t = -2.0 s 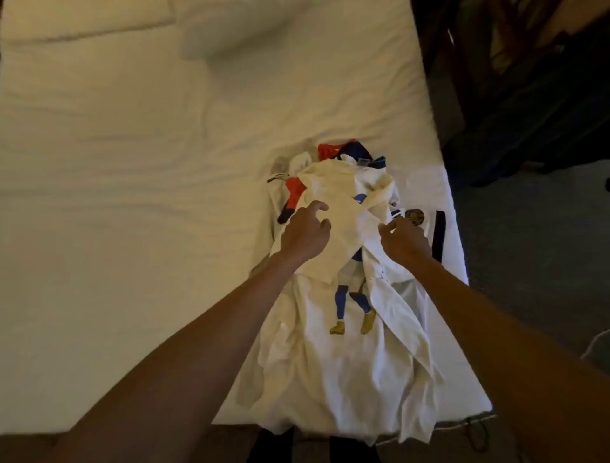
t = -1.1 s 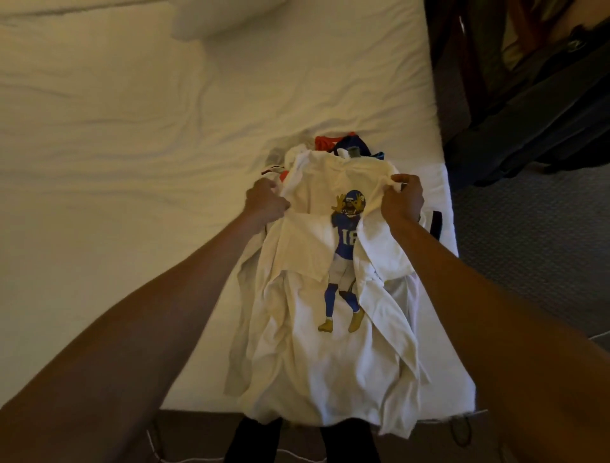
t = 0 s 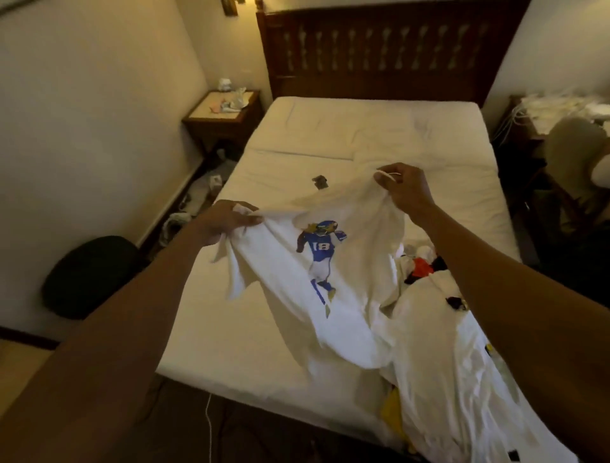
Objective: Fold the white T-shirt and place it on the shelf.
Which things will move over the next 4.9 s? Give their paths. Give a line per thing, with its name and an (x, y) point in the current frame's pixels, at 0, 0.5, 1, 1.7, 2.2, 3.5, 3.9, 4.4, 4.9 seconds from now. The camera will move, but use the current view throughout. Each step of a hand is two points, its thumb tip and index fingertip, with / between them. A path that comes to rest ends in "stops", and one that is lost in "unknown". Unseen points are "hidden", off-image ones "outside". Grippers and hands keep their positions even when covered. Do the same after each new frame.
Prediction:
white T-shirt with football player print: (329, 272) (246, 230) (253, 227) (223, 248) (133, 205) (260, 281) (290, 295) (286, 298) (278, 311)
left hand: (263, 221)/(256, 221) (183, 180)/(187, 193) (173, 177)/(187, 173) (100, 167)/(107, 179) outside (290, 313)/(290, 330) (340, 332)/(339, 339) (297, 354)/(291, 339) (291, 361)/(286, 363)
right hand: (376, 176)/(378, 175) (301, 121)/(309, 119) (268, 90)/(277, 92) (230, 133)/(257, 155) (99, 65)/(122, 81) (326, 271)/(333, 273) (359, 278)/(364, 281) (347, 324)/(358, 323) (330, 360)/(336, 377)

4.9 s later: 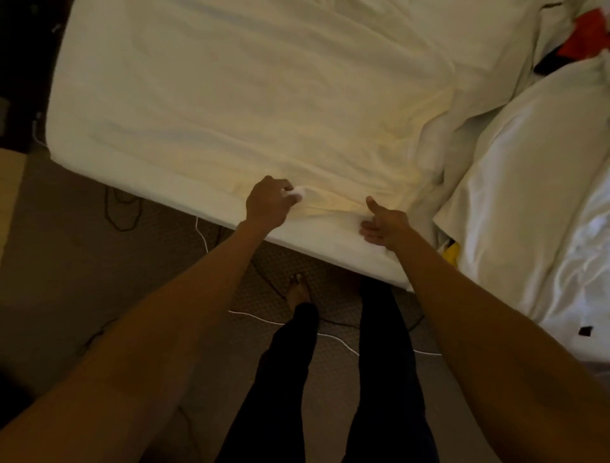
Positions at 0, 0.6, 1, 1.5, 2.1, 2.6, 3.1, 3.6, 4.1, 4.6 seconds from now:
white T-shirt with football player print: (281, 110) (270, 121) (278, 99) (278, 99) (251, 92) (253, 100) (252, 98) (262, 109) (265, 121) (261, 110)
left hand: (301, 193)/(291, 194) (293, 261)/(284, 261) (227, 188)/(230, 194) (108, 130)/(111, 149) (92, 138)/(93, 138) (101, 144)/(98, 145) (92, 139)/(89, 139) (186, 155)/(186, 171) (182, 161)/(189, 168) (165, 153)/(173, 158)
right hand: (363, 197)/(366, 220) (353, 258)/(367, 262) (322, 200)/(333, 208) (227, 167)/(230, 196) (220, 191)/(215, 194) (232, 197)/(221, 197) (268, 210)/(254, 228) (305, 242)/(326, 272) (314, 240)/(333, 260) (319, 264)/(314, 267)

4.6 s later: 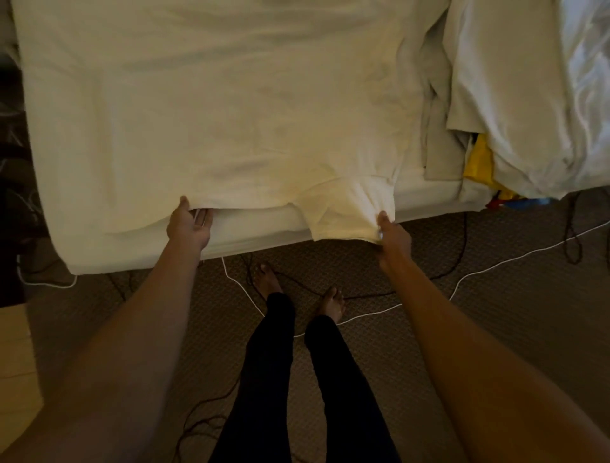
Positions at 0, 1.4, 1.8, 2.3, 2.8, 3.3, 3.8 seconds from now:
white T-shirt with football player print: (257, 110) (253, 72) (264, 66) (262, 72) (260, 70) (252, 76) (244, 77)
left hand: (187, 197)/(193, 201) (271, 111)/(263, 101) (286, 105)/(278, 92) (270, 98)/(269, 85) (144, 121)/(148, 103) (121, 108)/(124, 109) (114, 131)/(96, 134)
right hand: (380, 213)/(376, 221) (384, 130)/(398, 125) (400, 119)/(408, 125) (382, 98)/(390, 79) (241, 100)/(240, 87) (245, 92)/(253, 92) (206, 110)/(210, 101)

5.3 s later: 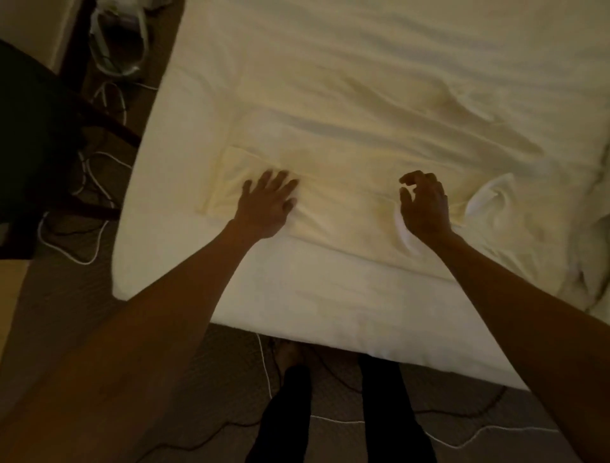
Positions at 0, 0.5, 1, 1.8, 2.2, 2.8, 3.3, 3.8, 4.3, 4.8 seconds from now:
white T-shirt with football player print: (391, 181) (391, 181) (400, 187) (409, 196) (408, 193) (401, 188) (406, 186) stops
left hand: (292, 199)/(292, 180) (498, 214)/(475, 200) (478, 192)/(477, 186) (455, 249)/(438, 225) (449, 236)/(450, 201) (459, 214)/(446, 188) (452, 217)/(440, 171) (464, 211)/(433, 196) (443, 251)/(421, 218) (453, 232)/(457, 215)
right hand: (405, 192)/(403, 183) (522, 210)/(529, 190) (525, 198)/(525, 199) (536, 287)/(517, 307) (541, 287)/(529, 306) (477, 231)/(479, 235) (494, 237)/(494, 242) (493, 244)/(498, 249) (498, 267)/(511, 264) (464, 271)/(473, 264)

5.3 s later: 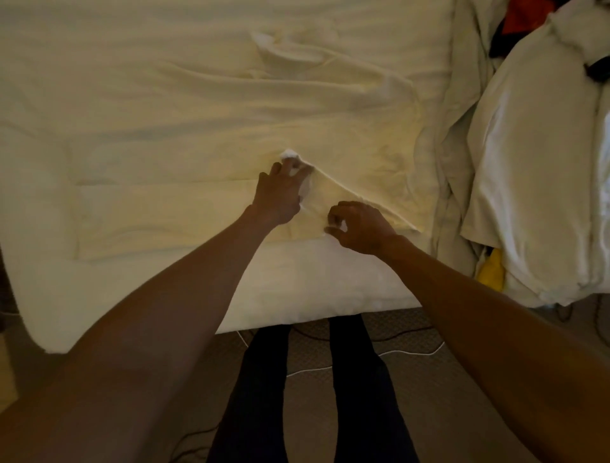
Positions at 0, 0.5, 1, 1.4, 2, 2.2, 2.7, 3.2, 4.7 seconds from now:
white T-shirt with football player print: (253, 162) (255, 165) (255, 165) (255, 165) (255, 153) (256, 153) (251, 150) (253, 148) (258, 181)
left hand: (297, 197)/(308, 169) (326, 199)/(326, 168) (310, 116)/(306, 97) (251, 33)/(242, 27) (221, 68)/(206, 63) (212, 75)/(199, 66) (207, 63)/(192, 67) (208, 51)/(200, 55) (289, 129)/(293, 120)
right hand: (329, 227)/(333, 226) (355, 215)/(378, 212) (394, 136)/(403, 137) (327, 32)/(342, 28) outside outside outside outside (397, 105)/(415, 119)

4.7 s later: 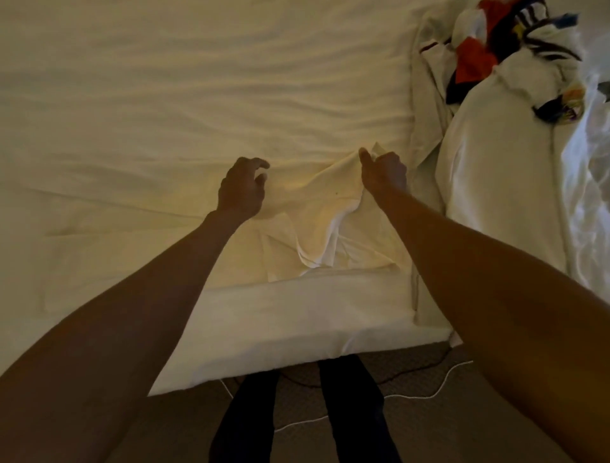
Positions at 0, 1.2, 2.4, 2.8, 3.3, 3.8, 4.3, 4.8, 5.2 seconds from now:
white T-shirt with football player print: (234, 224) (241, 224) (241, 224) (241, 224) (234, 225) (231, 232) (245, 226) (221, 231) (226, 226)
left hand: (261, 174)/(266, 166) (283, 200)/(290, 184) (231, 241)/(234, 237) (62, 205)/(70, 213) (32, 170)/(49, 178) (37, 241)/(43, 240) (39, 239)/(15, 225) (238, 218)/(233, 227) (267, 224)/(252, 219)
right hand: (364, 149)/(383, 161) (362, 173)/(364, 169) (305, 197)/(315, 191) (168, 197)/(179, 218) (171, 191)/(180, 197) (185, 215)/(189, 222) (218, 224)/(216, 228) (336, 213)/(363, 219) (364, 200)/(363, 208)

